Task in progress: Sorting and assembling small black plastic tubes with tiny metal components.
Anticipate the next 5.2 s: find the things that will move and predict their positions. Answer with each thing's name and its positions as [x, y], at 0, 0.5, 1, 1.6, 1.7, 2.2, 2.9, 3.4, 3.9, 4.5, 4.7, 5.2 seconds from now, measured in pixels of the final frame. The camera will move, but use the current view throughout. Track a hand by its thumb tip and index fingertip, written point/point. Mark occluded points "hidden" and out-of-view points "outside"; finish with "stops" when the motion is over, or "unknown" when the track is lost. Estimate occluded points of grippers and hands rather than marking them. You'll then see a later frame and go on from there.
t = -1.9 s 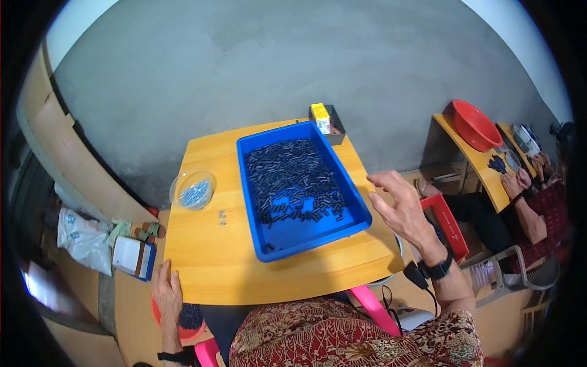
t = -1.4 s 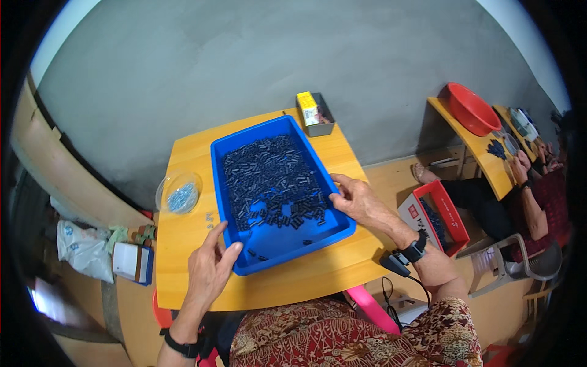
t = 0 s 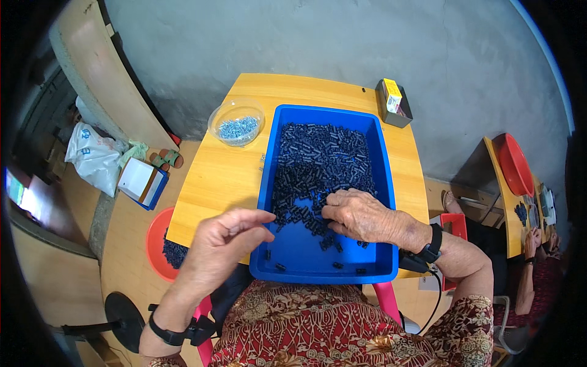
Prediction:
small black plastic tube: hidden hidden [314, 217] [311, 209] [309, 210] [310, 214] [312, 219] [308, 219] [314, 225] stops
left hand: [263, 233]/[269, 216] [271, 254]/[275, 233] [309, 220]/[312, 215] [306, 212]/[313, 206] [305, 212]/[311, 205] [309, 222]/[313, 218] [309, 223]/[314, 218] [300, 214]/[310, 218] [311, 226]/[316, 221] [308, 231]/[315, 229] [309, 232]/[316, 230] [311, 228]/[318, 224]
right hand: [335, 227]/[330, 218] [336, 239]/[337, 231] [325, 221]/[323, 211] [321, 215]/[318, 204] [320, 215]/[317, 205] [316, 230]/[309, 213] [317, 228]/[313, 213] [317, 230]/[311, 214] [319, 230]/[314, 217] [321, 234]/[316, 226] [318, 236]/[317, 225] [320, 233]/[315, 221]

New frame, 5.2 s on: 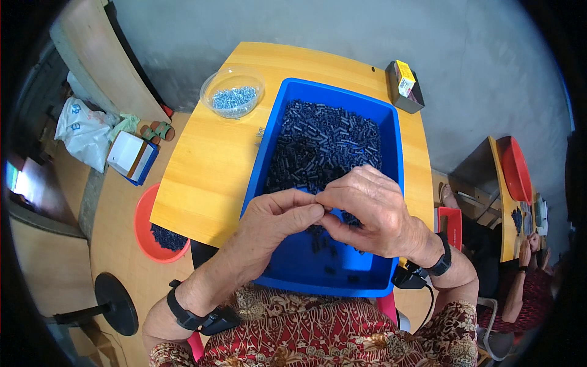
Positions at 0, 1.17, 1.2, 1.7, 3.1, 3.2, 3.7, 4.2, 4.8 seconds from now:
small black plastic tube: [325, 209] [266, 221] [266, 222] [271, 229] [267, 225] [266, 225] [302, 225] [327, 223] [298, 214]
left hand: [318, 208]/[325, 204] [267, 232]/[265, 225] [266, 234]/[265, 225] [272, 239]/[270, 229] [268, 235]/[267, 227] [269, 235]/[264, 225] [297, 235]/[299, 226] [323, 233]/[323, 224] [290, 226]/[295, 215]
right hand: [328, 215]/[325, 200] [356, 217]/[346, 203] [359, 210]/[350, 196] [357, 229]/[351, 222] [356, 235]/[357, 229] [354, 236]/[354, 231] [348, 231]/[349, 223] [345, 226]/[343, 216] [343, 226]/[338, 216]

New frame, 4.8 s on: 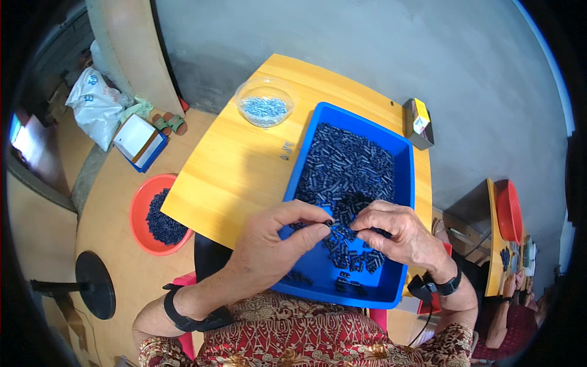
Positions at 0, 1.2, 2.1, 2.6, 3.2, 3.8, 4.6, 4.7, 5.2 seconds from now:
clear plastic bowl of metal parts: [264, 103] [261, 107] [348, 128] [365, 148] [351, 137] stops
small black plastic tube: [328, 223] [290, 229] [292, 225] [291, 224] [230, 120] [243, 129] [273, 173] stops
left hand: [321, 233]/[325, 224] [296, 236]/[297, 228] [294, 232]/[294, 224] [288, 231]/[290, 223] [234, 127]/[233, 125] [248, 137]/[245, 135] [258, 131]/[256, 114] [262, 133]/[260, 114] [247, 136]/[252, 130]
right hand: [361, 239]/[357, 230] [281, 151]/[285, 138] [364, 164]/[366, 159] [379, 164]/[384, 153] [290, 131]/[290, 125] [303, 165]/[295, 145] [299, 159]/[304, 145] [299, 162]/[305, 148] [298, 142]/[303, 133]

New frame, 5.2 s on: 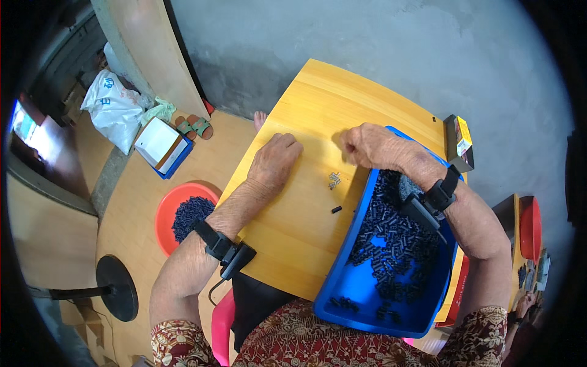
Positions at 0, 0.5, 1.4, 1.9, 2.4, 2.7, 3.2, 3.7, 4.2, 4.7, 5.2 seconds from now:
small black plastic tube: [337, 209] [337, 209] [324, 170] hidden hidden hidden hidden hidden hidden hidden hidden
bunch of tiny metal parts: [334, 181] [334, 181] [334, 181] [334, 181] [326, 183] [306, 184] [293, 190] [294, 196] [283, 194] [238, 197] [221, 198]
left hand: [291, 155]/[296, 149] [234, 138]/[237, 134] [236, 161]/[242, 159] [235, 170]/[245, 170] [237, 163]/[250, 166] [240, 163]/[253, 165] [244, 161]/[260, 164] [245, 161]/[262, 164] [246, 163]/[262, 166] [234, 172]/[249, 173] [229, 174]/[245, 176]
right hand: [347, 165]/[352, 155] [363, 165]/[362, 159] [336, 180]/[340, 171] [356, 190]/[362, 172] [334, 194]/[341, 175] [317, 193]/[324, 178] [305, 197]/[306, 184] [317, 204]/[310, 189] [296, 201]/[292, 178] [251, 199]/[248, 186] [266, 179]/[270, 165]

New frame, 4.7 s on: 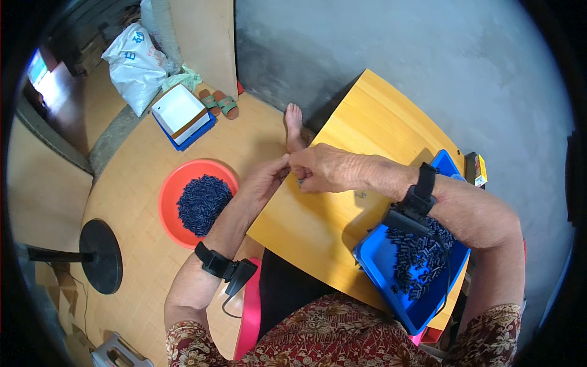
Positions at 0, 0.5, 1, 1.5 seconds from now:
bunch of tiny metal parts: [300, 183] [271, 181] stops
right hand: [305, 188]/[305, 175] [330, 172]/[336, 160] [351, 197]/[358, 185] [283, 180]/[284, 171]

